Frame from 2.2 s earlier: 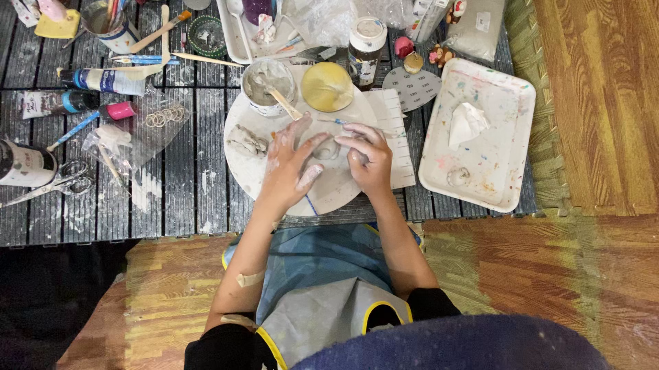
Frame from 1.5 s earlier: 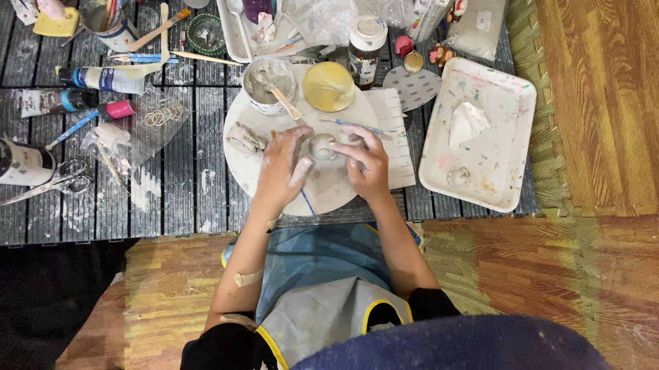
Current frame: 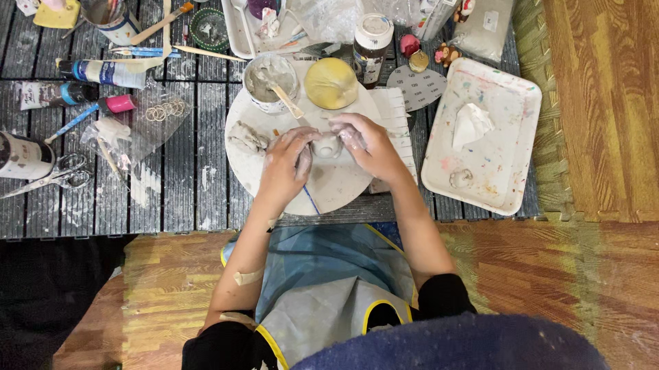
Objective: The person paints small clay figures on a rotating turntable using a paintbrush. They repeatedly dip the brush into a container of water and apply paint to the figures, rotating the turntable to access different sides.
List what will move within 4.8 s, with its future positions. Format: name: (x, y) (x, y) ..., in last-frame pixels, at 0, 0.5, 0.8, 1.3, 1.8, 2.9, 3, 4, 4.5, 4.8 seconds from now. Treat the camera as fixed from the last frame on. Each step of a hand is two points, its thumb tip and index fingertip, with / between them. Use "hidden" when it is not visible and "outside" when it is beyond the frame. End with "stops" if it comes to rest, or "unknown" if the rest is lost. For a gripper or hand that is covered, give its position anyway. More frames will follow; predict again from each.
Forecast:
right hand: (343, 135)/(335, 120) (348, 136)/(341, 126) (348, 138)/(340, 125) (344, 141)/(337, 135) (336, 143)/(336, 135) (341, 141)/(338, 129) (336, 145)/(336, 134) (341, 139)/(338, 132) (338, 140)/(339, 133) (333, 156)/(338, 141)

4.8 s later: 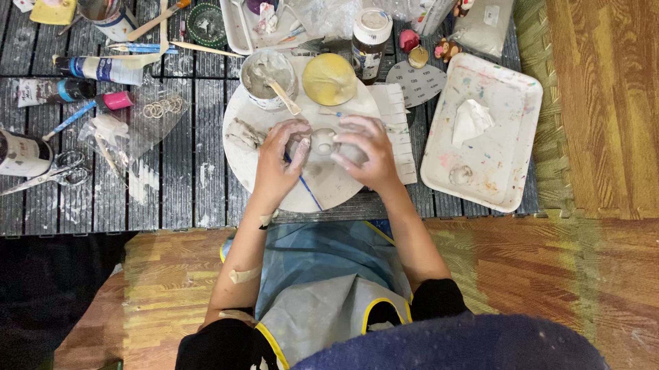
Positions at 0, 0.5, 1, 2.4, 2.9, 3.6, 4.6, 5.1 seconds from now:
dark blue paintbrush: (302, 180) (302, 180) (302, 180) hidden outside (421, 93) (401, 146) (387, 147)
left hand: (308, 143)/(306, 128) (279, 169)/(276, 155) (220, 129)/(217, 121) (201, 130)/(201, 110) (211, 128)/(207, 109) (193, 116)/(201, 105) (196, 108)/(209, 99) (224, 113)/(226, 114)
right hand: (332, 154)/(337, 139) (375, 136)/(379, 119) (283, 20)/(280, 4) (315, 131)/(324, 124) outside (436, 93)/(434, 92) (418, 147)/(412, 146) (404, 151)/(399, 150)

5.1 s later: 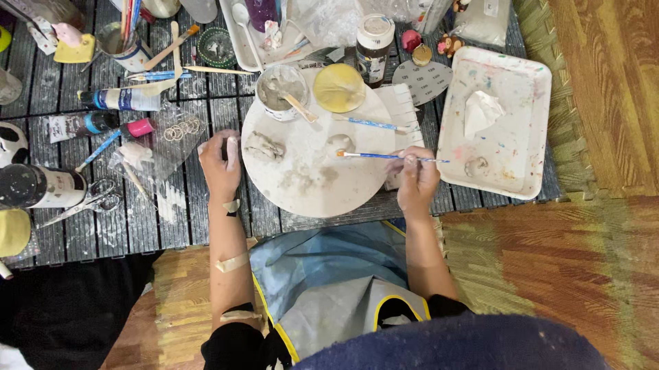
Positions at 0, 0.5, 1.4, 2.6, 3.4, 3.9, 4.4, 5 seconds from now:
dark blue paintbrush: (391, 156) (398, 163) (390, 153) (386, 140) (394, 133) (377, 120) (392, 111) (383, 124)
right hand: (411, 157)/(406, 155) (414, 163)/(409, 162) (403, 151)/(400, 148) (397, 131)/(392, 134) (407, 125)/(401, 127) (390, 106)/(384, 114) (405, 96)/(396, 103) (391, 116)/(385, 119)

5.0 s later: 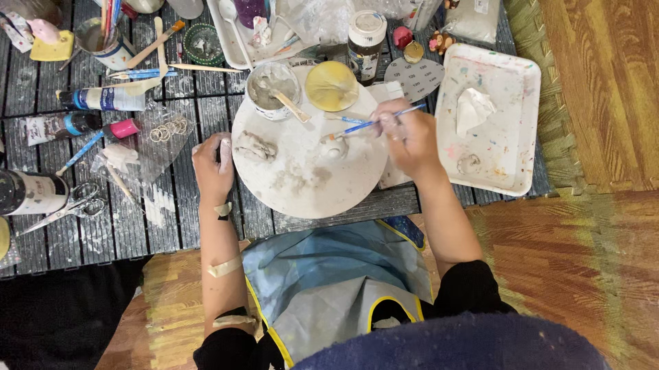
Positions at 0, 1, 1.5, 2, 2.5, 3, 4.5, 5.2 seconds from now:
dark blue paintbrush: (376, 122) (403, 163) (404, 152) (405, 155) (434, 123) outside (400, 147) (380, 156)
left hand: (229, 138)/(230, 137) (227, 136)/(229, 135) (228, 137)/(229, 136) (229, 138)/(228, 136) (219, 141)/(220, 139) (214, 150)/(210, 155) (325, 172)/(290, 138) (328, 175)/(302, 140)
right hand: (384, 114)/(378, 117) (413, 166)/(404, 165) (424, 149)/(419, 147) (426, 154)/(420, 152) (462, 114)/(454, 114) outside (414, 153)/(411, 152) (400, 158)/(396, 154)

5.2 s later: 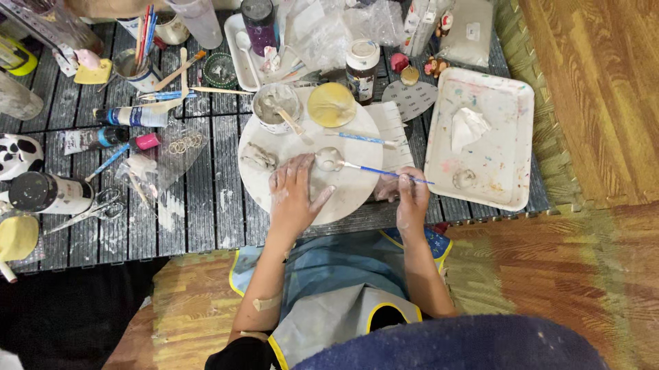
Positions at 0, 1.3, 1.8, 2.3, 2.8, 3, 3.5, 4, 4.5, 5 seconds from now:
dark blue paintbrush: (384, 173) (393, 166) (386, 162) (401, 150) (326, 40) outside outside outside (395, 134) (377, 168)
left hand: (333, 189)/(310, 155) (329, 188)/(308, 155) (330, 189)/(309, 155) (312, 182)/(301, 171) (208, 186)/(201, 181) (213, 188)/(203, 181) (195, 185)/(184, 180) (195, 182)/(186, 177) (226, 178)/(223, 171) (248, 185)/(239, 172)
right hand: (403, 176)/(399, 171) (413, 164)/(408, 162) (402, 163)/(398, 159) (415, 151)/(421, 148) (342, 25)/(341, 25) outside outside outside (425, 135)/(419, 133) (391, 171)/(392, 167)

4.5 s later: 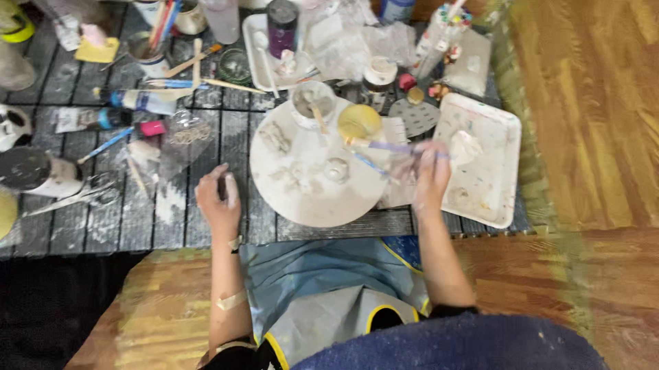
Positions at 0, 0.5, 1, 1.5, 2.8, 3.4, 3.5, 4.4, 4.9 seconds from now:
dark blue paintbrush: (399, 149) (379, 180) (391, 178) (378, 160) (368, 124) (362, 134) (356, 136) (384, 132) (389, 167)
left hand: (228, 177)/(226, 170) (250, 186)/(242, 172) (258, 194)/(244, 178) (257, 187)/(243, 179) stops
right hand: (429, 153)/(421, 150) (393, 184)/(394, 181) (406, 179)/(403, 176) (389, 155)/(386, 155) (372, 113)/(367, 117) (367, 122)/(362, 127) (361, 126)/(357, 131) (395, 124)/(387, 130) (410, 168)/(401, 167)

